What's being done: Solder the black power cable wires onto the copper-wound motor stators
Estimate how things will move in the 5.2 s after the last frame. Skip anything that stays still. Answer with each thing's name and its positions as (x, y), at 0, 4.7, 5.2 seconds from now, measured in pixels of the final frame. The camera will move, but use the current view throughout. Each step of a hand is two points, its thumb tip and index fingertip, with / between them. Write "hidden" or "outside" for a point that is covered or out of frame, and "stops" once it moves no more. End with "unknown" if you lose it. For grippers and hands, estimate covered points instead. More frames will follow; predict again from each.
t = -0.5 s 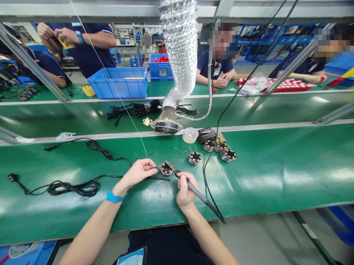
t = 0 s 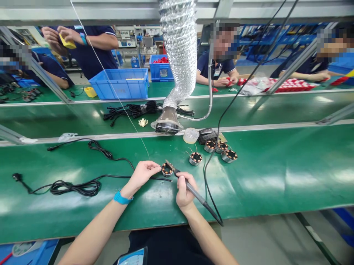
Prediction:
soldering iron: (191, 187) (193, 175) hidden
bundle of black power cables: (132, 111) outside outside
right hand: (181, 177)/(176, 174) (188, 179)/(188, 172) unknown

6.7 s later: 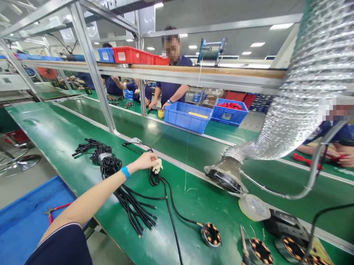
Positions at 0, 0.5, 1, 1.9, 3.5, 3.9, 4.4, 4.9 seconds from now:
copper-wound motor stator: (260, 252) (260, 252) (260, 252) (262, 260) (213, 262) (217, 261) (216, 260) (219, 248)
crumpled yellow paper: (157, 166) (160, 129) stops
clear plastic scrap: (136, 140) (140, 136) (141, 128) stops
thin silver solder wire: (189, 136) (189, 136) (189, 136) (211, 157) hidden (212, 142) stops
left hand: (158, 163)/(157, 162) (141, 136)/(139, 138) (149, 141)/(147, 141) (207, 219)/(201, 216) unknown

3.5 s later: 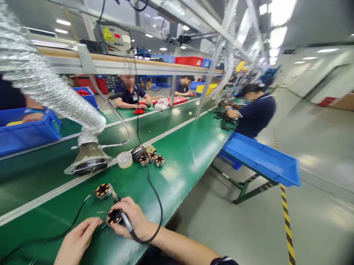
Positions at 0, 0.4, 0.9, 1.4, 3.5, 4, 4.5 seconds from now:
soldering iron: (123, 213) (123, 209) (122, 209) (119, 202) (108, 198) (120, 197) (131, 197)
copper-wound motor stator: (114, 217) (115, 213) (113, 214) (111, 206) (101, 208) (107, 205) (107, 205)
right hand: (112, 230)/(113, 208) (116, 220)/(112, 205) (115, 219)/(111, 205) (111, 210)/(108, 198) (103, 203)/(100, 196) unknown

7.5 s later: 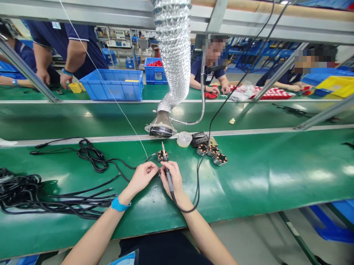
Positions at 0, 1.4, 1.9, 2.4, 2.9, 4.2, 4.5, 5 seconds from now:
soldering iron: (168, 172) (191, 186) (189, 185) (168, 173) (168, 174) (173, 176) (173, 174) (183, 184)
right hand: (164, 171)/(161, 162) (182, 179)/(175, 178) (179, 177)/(174, 175) (164, 172)/(162, 161) (164, 173)/(161, 164) (165, 174)/(167, 165) (165, 175)/(168, 164) (178, 179)/(176, 174)

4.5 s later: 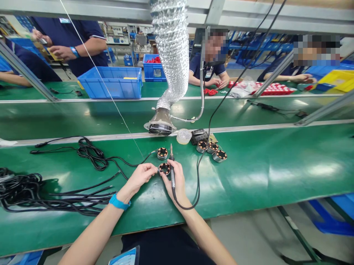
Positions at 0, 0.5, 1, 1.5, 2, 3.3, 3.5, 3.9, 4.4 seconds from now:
soldering iron: (173, 171) (183, 180) (184, 189) (187, 185) (188, 185) (188, 186) (187, 186) (188, 187) (215, 207)
coiled black power cable: (94, 158) (95, 158) (95, 157) (96, 157) (95, 158) (96, 159) (95, 159) (96, 160) (97, 165)
thin silver solder wire: (108, 91) (108, 91) (108, 91) (108, 91) (108, 91) (108, 91) (108, 91) (108, 91) (133, 125)
left hand: (160, 168)/(156, 173) (160, 167)/(157, 173) (160, 167)/(157, 173) (161, 167)/(157, 173) (160, 167)/(157, 173) (159, 166)/(156, 171) (160, 164)/(158, 170) (160, 165)/(157, 170) (163, 169)/(161, 164)
right hand: (165, 172)/(168, 161) (178, 176)/(175, 171) (180, 182)/(173, 183) (184, 180)/(177, 181) (184, 180)/(177, 180) (183, 179)/(176, 178) (182, 179)/(175, 178) (183, 179)/(176, 177) (211, 201)/(210, 195)

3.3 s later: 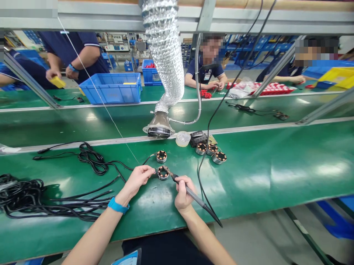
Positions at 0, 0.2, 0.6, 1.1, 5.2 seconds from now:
soldering iron: (187, 189) (186, 189) (187, 190) (214, 210) (227, 128)
copper-wound motor stator: (163, 173) (163, 173) (163, 173) (165, 175) (128, 116)
thin silver solder wire: (103, 103) (103, 103) (103, 103) (126, 130) (118, 135)
left hand: (158, 169)/(155, 174) (159, 167)/(157, 173) (159, 168)/(156, 173) (161, 173)/(160, 167) unknown
right hand: (182, 182)/(175, 181) (181, 182)/(174, 181) (181, 182)/(174, 180) (210, 204)/(209, 198) (221, 122)/(218, 128)

